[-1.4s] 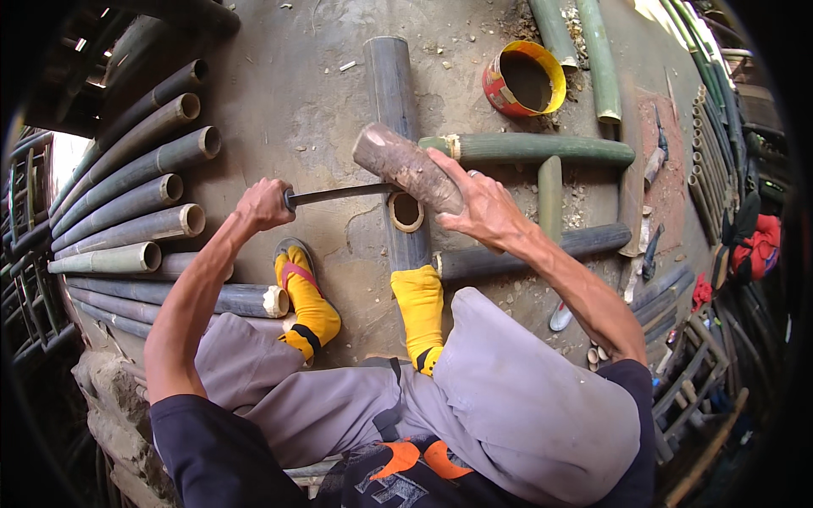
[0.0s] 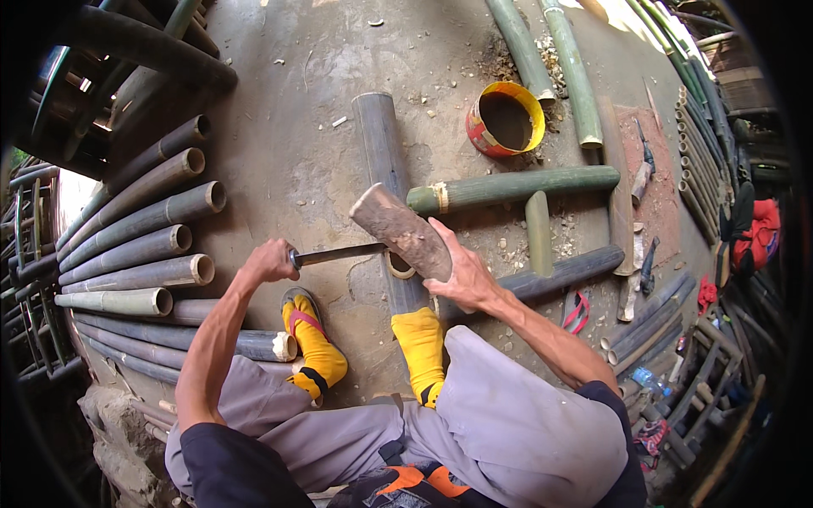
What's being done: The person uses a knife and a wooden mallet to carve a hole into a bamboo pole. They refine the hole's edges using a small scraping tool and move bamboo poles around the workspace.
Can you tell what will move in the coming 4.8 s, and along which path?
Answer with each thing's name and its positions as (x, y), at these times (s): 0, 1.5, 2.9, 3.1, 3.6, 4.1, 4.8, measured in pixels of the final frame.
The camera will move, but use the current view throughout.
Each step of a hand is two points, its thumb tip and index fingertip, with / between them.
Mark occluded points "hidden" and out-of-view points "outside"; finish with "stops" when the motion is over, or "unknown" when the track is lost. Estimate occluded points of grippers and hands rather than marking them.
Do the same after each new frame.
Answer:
large knife with blue-banded handle: (328, 255) (339, 242) (347, 293) (351, 287) (349, 287) (350, 284) (344, 279)
wooden log mallet: (404, 235) (465, 257) (449, 280) (435, 333) (409, 328) (414, 310) (408, 295)
left hand: (290, 277)/(286, 269) (289, 261)/(285, 250) (299, 297)/(297, 286) (298, 292)/(297, 283) (298, 290)/(297, 279) (301, 288)/(301, 278) (297, 284)/(298, 272)
right hand: (429, 281)/(433, 217) (457, 299)/(486, 264) (459, 321)/(478, 275) (468, 326)/(456, 283) (452, 334)/(425, 304) (453, 322)/(427, 294) (445, 319)/(428, 285)

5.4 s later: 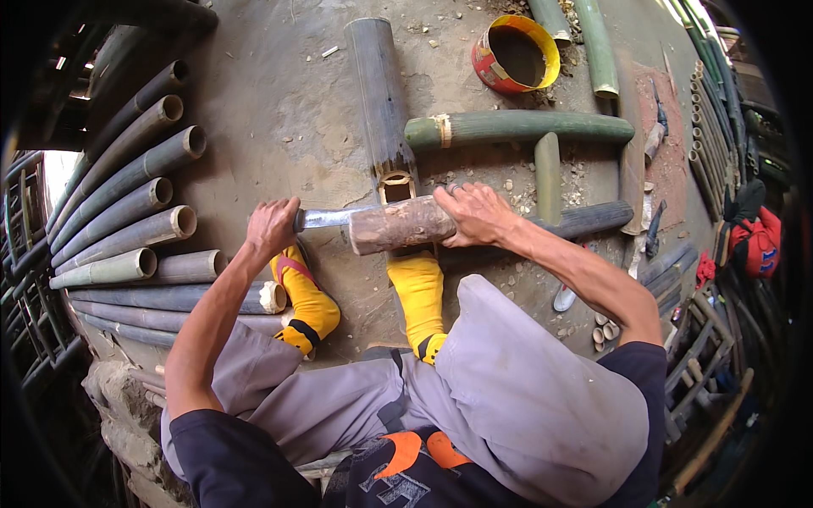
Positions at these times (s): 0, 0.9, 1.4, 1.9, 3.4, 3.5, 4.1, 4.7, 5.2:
large knife with blue-banded handle: (333, 218) (332, 188) (329, 191) (329, 191) (336, 213) (346, 228) (337, 217) (337, 210) (336, 208)
wooden log mallet: (409, 224) (502, 159) (497, 168) (454, 216) (495, 214) (494, 210) (413, 225) (410, 221) (516, 163)
left hand: (288, 226)/(291, 211) (284, 209)/(279, 203) (280, 210)/(278, 204) (280, 216)/(277, 208) (282, 227)/(279, 214) (287, 234)/(290, 221) (283, 223)/(287, 211) (285, 220)/(285, 209) (283, 235)/(285, 224)
right hand: (445, 250)/(436, 201) (486, 202)/(520, 142) (477, 221)/(520, 158) (460, 256)/(484, 206) (482, 253)/(519, 206) (481, 251)/(518, 203) (455, 244)/(409, 213) (448, 240)/(413, 199) (503, 196)/(533, 150)

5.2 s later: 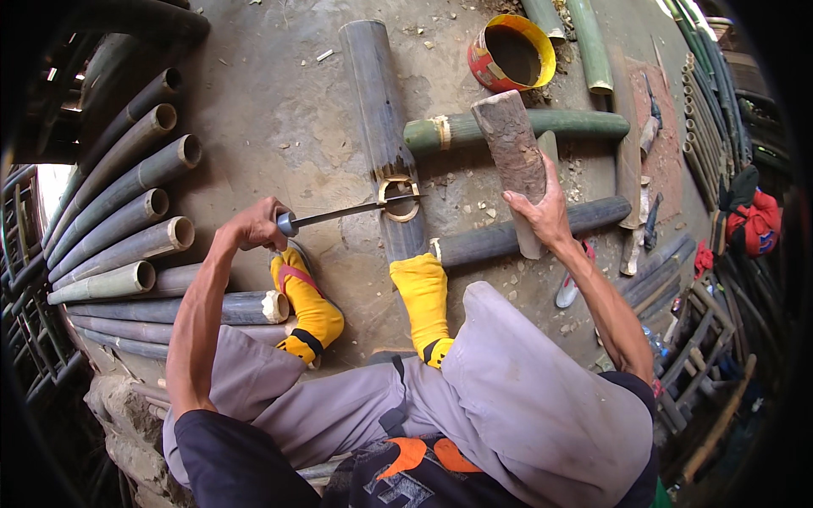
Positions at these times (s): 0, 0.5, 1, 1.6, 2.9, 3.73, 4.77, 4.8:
large knife with blue-banded handle: (337, 213) (333, 200) (318, 214) (323, 232) (339, 200) (343, 222) (581, 182) (579, 180)
wooden log mallet: (517, 163) (503, 164) (410, 176) (427, 291) (469, 191) (456, 218) (500, 306) (500, 306)
left hand: (283, 243)/(285, 232) (283, 231)/(279, 221) (272, 235)/(266, 224) (262, 245)/(265, 234) (293, 229)/(284, 225) (298, 243)/(298, 230) (431, 211)/(437, 189) (426, 209)/(433, 188)
right hand: (505, 196)/(533, 149) (494, 204)/(522, 148) (442, 216)/(439, 147) (461, 261)/(435, 251) (476, 233)/(494, 172) (467, 260)/(487, 201) (560, 237)/(575, 231) (560, 236)/(574, 231)

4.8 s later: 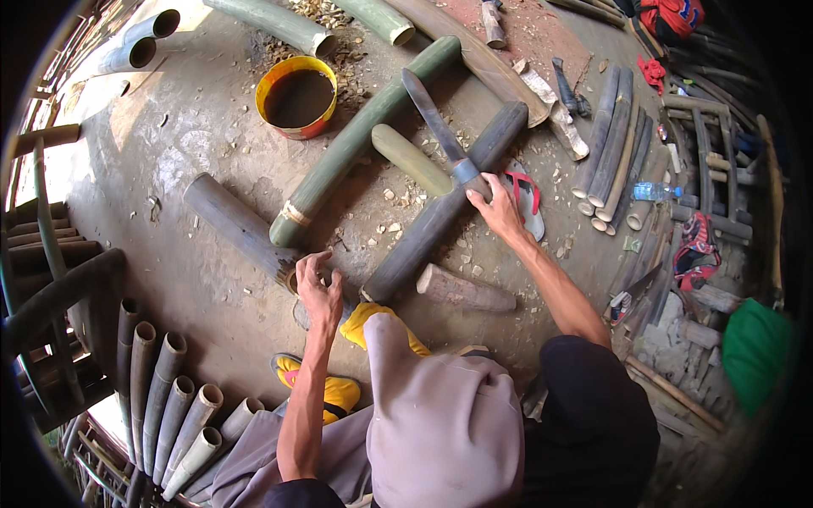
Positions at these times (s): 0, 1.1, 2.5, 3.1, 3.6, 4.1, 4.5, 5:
grey flip-flop with red strap: (525, 201) (531, 216) stops
short notched wood piece: (492, 24) (492, 24) (496, 17) (473, 21) stops
black-handled chisel: outside outside outside outside (490, 15) (566, 81) (564, 81) (556, 218)
small black-handled carving knife: (565, 89) (565, 89) (565, 89) (565, 89) (565, 89) (565, 89) (567, 79) (560, 202)
left hand: (338, 272)/(330, 254) (405, 217)/(404, 198) (392, 143)/(370, 108) (397, 147)/(371, 110) (395, 147)/(371, 110) (398, 144)/(374, 108) (399, 140)/(375, 103) (392, 124)/(371, 94)
right hand: (474, 193)/(486, 175) (523, 244)/(543, 215) (480, 42)/(492, 36) (490, 14)/outside (494, 33)/(509, 30) (565, 105)/(581, 97) (570, 106)/(585, 97) (539, 232)/(564, 232)

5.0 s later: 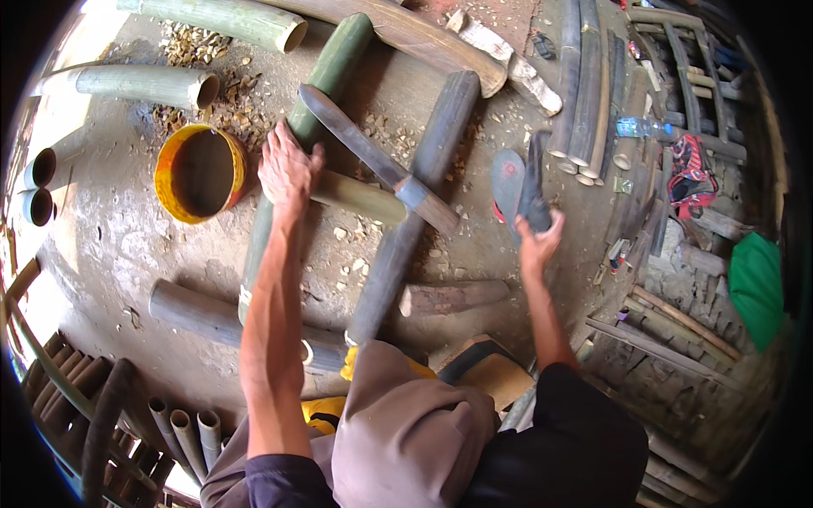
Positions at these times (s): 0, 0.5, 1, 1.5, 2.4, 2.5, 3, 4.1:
black-handled chisel: (535, 203) (512, 242) (514, 237) (478, 233) stops
small black-handled carving knife: (536, 178) (516, 220) (520, 217) (512, 217) (515, 204) (515, 204) (519, 209) (326, 311)
left hand: (315, 147)/(279, 120) (271, 293)/(258, 274) (278, 347)/(266, 337) (278, 363)/(266, 355) (305, 457)/(298, 449) (313, 449)/(305, 442) (299, 447)/(289, 442) (342, 382)/(334, 344)
right hand: (518, 215)/(546, 208) (498, 252)/(520, 247) (498, 228)/(509, 220) (462, 210)/(476, 214) (476, 201)/(487, 206) (477, 202)/(488, 205) (493, 211)/(506, 207) (357, 305)/(306, 278)

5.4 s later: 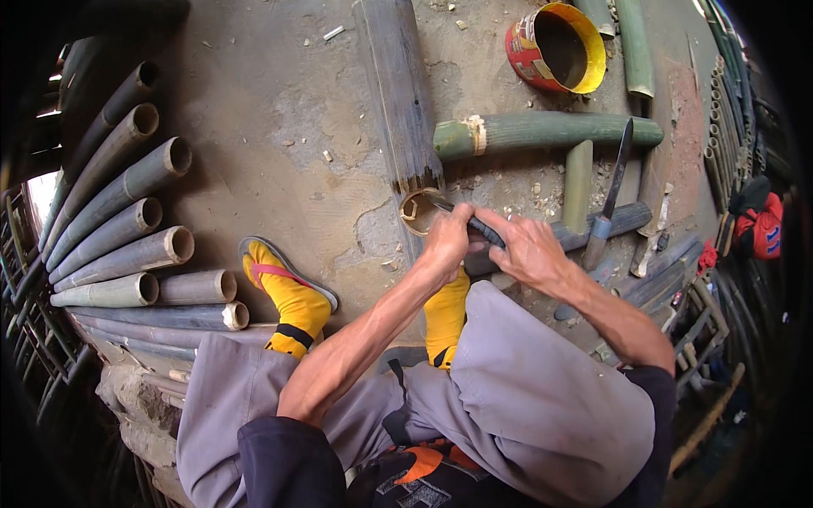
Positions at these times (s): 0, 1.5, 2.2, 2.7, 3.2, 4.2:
small black-handled carving knife: (473, 222) (457, 234) (459, 231) (384, 286) (346, 259) (348, 221)
left hand: (470, 209)/(480, 221) (457, 225)/(460, 241) (469, 244)/(489, 224) (363, 309)/(352, 280) (328, 275)/(326, 257) (319, 240)/(317, 220)
right hand: (493, 251)/(477, 210) (473, 265)/(469, 232) (477, 241)/(464, 214) (399, 288)/(379, 263) (364, 278)/(344, 251) (365, 232)/(351, 209)

